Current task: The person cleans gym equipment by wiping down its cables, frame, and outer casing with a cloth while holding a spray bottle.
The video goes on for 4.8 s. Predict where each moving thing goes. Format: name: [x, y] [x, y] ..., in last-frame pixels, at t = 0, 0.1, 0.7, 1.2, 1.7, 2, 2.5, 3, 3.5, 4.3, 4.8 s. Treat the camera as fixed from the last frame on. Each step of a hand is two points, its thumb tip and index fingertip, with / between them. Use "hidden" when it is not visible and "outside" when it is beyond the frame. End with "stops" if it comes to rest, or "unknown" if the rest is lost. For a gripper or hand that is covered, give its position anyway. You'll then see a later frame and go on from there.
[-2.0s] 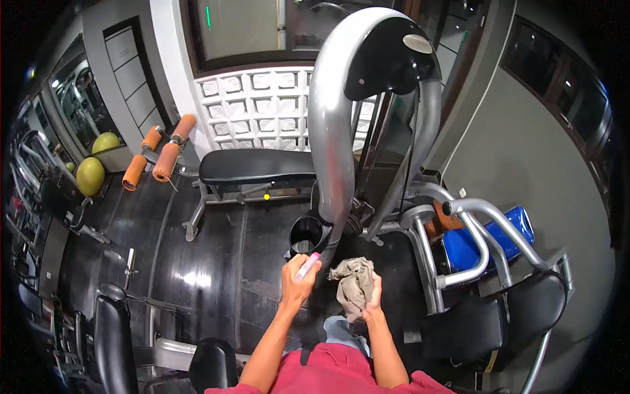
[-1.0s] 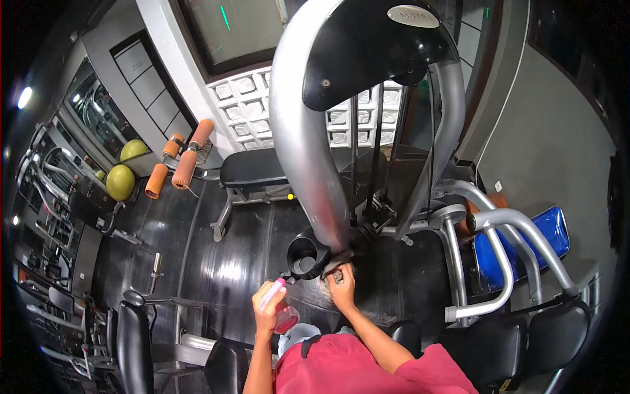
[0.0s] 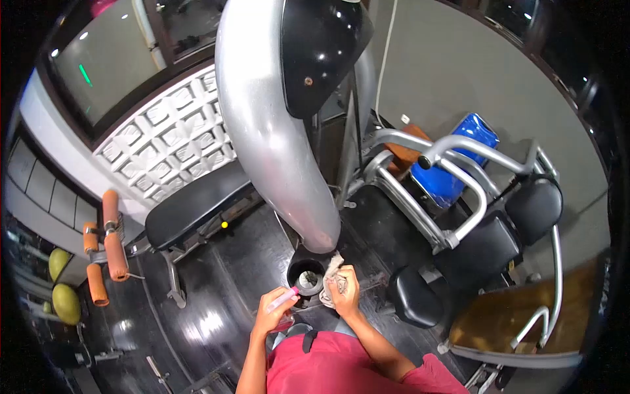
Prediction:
pink spray bottle: [282, 310] [282, 310] [279, 310] [280, 311] [283, 312] [283, 313] [280, 309] [251, 301] [244, 296] [234, 289] [224, 285]
beige cleaning cloth: [333, 282] [330, 291] [322, 303] [322, 297] [321, 297] [313, 299] [325, 330] [300, 320] [294, 317] [306, 309] [303, 306]
left hand: [295, 296]/[296, 295] [296, 298]/[297, 298] [294, 299]/[297, 299] [293, 297]/[297, 298] [291, 295]/[294, 296] [288, 295]/[292, 294] [292, 293]/[296, 293] [266, 291]/[271, 292] unknown
right hand: [331, 276]/[336, 272] [332, 284]/[337, 281] [331, 287]/[334, 283] [320, 296]/[330, 292] [314, 301]/[318, 295] [311, 302]/[312, 297] [325, 311]/[320, 304] [315, 308]/[308, 302] [312, 308]/[302, 304] [296, 301]/[302, 301] [299, 306]/[313, 304]

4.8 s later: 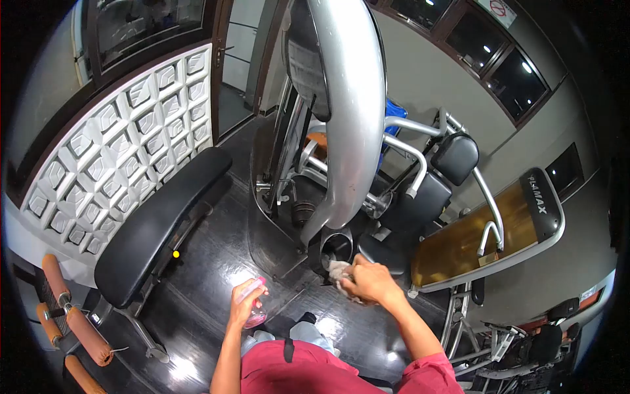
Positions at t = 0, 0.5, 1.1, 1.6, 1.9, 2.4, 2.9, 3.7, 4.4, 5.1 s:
pink spray bottle: [253, 302] [263, 302] [268, 293] [266, 286] [268, 283] [273, 282] [275, 280] [279, 279] [288, 280] [273, 273]
beige cleaning cloth: [344, 279] [347, 253] [354, 259] [339, 275] [330, 261] [327, 272] [323, 278] [337, 276] [322, 269] [322, 275]
left hand: [262, 284]/[265, 288] [274, 286]/[276, 288] [279, 276]/[280, 278] [275, 270]/[276, 274] [278, 267]/[279, 271] [282, 265]/[282, 270] [283, 263]/[284, 268] [286, 261]/[285, 266] [288, 263]/[287, 267] [277, 254]/[278, 258]
right hand: [343, 279]/[349, 273] [347, 260]/[347, 258] [332, 263]/[333, 260] [346, 254]/[336, 254] [344, 249]/[331, 245] [323, 265]/[327, 260] [316, 254]/[319, 260] [331, 266]/[330, 262] [326, 265]/[315, 260] [329, 276]/[316, 269]

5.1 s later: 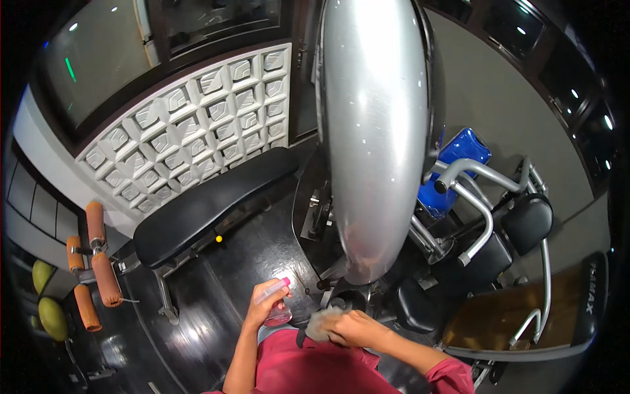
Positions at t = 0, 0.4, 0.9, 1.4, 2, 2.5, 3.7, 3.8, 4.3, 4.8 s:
pink spray bottle: [276, 302] [243, 279] [233, 274] [226, 271] [225, 275] [226, 276] [228, 277] [228, 278] [241, 275] [287, 270]
beige cleaning cloth: [324, 323] [307, 275] [314, 282] [307, 290] [318, 297] [313, 294] [327, 323] [310, 328] [300, 316] [295, 300]
left hand: [285, 287]/[287, 290] [257, 267]/[259, 272] [246, 269]/[247, 272] [238, 262]/[238, 267] [237, 270]/[238, 273] [240, 269]/[240, 273] [242, 274]/[242, 278] [242, 274]/[242, 277] [258, 272]/[255, 277] [303, 271]/[299, 272]
right hand: [331, 326]/[320, 314] [321, 287]/[319, 276] [325, 291]/[330, 292] [319, 295]/[324, 297] [318, 299]/[324, 300] [318, 300]/[323, 301] [316, 324]/[321, 323] [323, 326]/[329, 321] [317, 314]/[310, 302] [315, 299]/[304, 285]

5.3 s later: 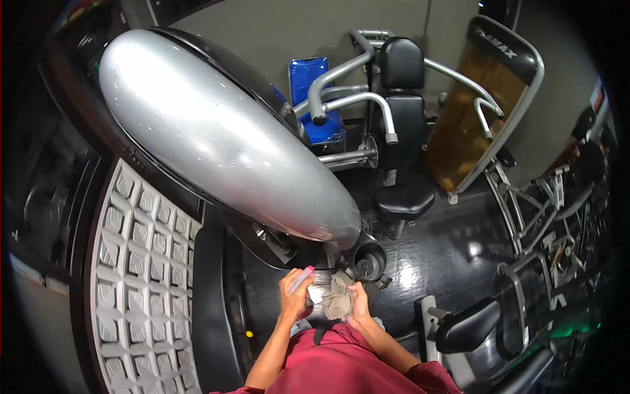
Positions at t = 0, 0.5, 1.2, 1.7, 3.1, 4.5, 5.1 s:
pink spray bottle: [302, 290] [266, 293] [242, 308] [234, 314] [238, 305] [252, 299] [246, 301]
beige cleaning cloth: [340, 296] [320, 279] [331, 251] [326, 241] [330, 277] [320, 264] [311, 241]
left hand: [312, 273]/[311, 280] [279, 282]/[276, 288] [253, 300]/[248, 305] [246, 307]/[243, 310] [248, 297]/[249, 302] [263, 291]/[262, 294] [258, 294]/[258, 299]
right hand: [349, 281]/[335, 277] [323, 279]/[327, 269] [328, 255]/[332, 252] [332, 239]/[335, 237] [339, 269]/[332, 266] [340, 250]/[329, 243] [322, 230]/[317, 222]

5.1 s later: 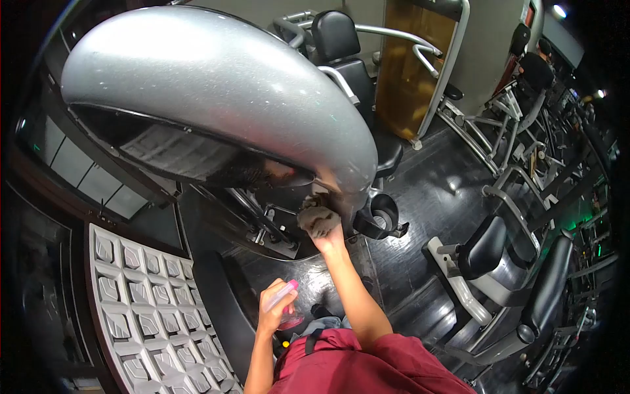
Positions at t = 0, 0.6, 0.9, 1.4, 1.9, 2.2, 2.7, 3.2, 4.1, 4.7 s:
pink spray bottle: [285, 304] [283, 310] [283, 308] [286, 304] [307, 300] [321, 303] [342, 307] [341, 310] [357, 276] [353, 287]
beige cleaning cloth: [318, 220] [317, 215] [317, 212] [334, 233] [359, 236] [382, 228] [372, 206] [372, 202] [370, 198] [366, 198]
left hand: [294, 291]/[295, 297] [291, 297]/[291, 302] [292, 296]/[294, 300] [292, 291]/[295, 295] [310, 285]/[312, 290] [321, 287]/[324, 294] [339, 291]/[342, 296] [340, 295]/[343, 298] [358, 259]/[359, 261] [347, 277]/[350, 272]
right hand: [324, 206]/[316, 199] [327, 202]/[317, 195] [330, 200]/[321, 199] [344, 213]/[334, 215] [361, 213]/[345, 217] [379, 212]/[376, 199] [370, 213]/[373, 201] [369, 211]/[370, 200] [369, 196]/[368, 185] [359, 205]/[364, 192]

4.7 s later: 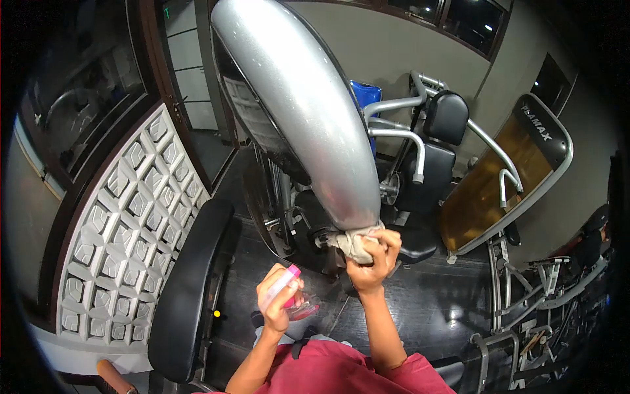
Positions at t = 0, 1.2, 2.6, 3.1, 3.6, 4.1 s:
pink spray bottle: [290, 295] [263, 287] [238, 274] [242, 276] [251, 276] [252, 273]
beige cleaning cloth: [356, 244] [347, 257] [309, 259] [325, 269] [366, 252] [370, 243]
left hand: [292, 282]/[300, 284] [265, 274]/[274, 280] [242, 261]/[248, 269] [245, 263]/[252, 270] [255, 263]/[262, 271] [258, 261]/[264, 268]
right hand: [348, 246]/[357, 237] [345, 255]/[347, 244] [332, 227]/[319, 233] [354, 237]/[334, 237] [360, 252]/[376, 238] [350, 248]/[368, 236]

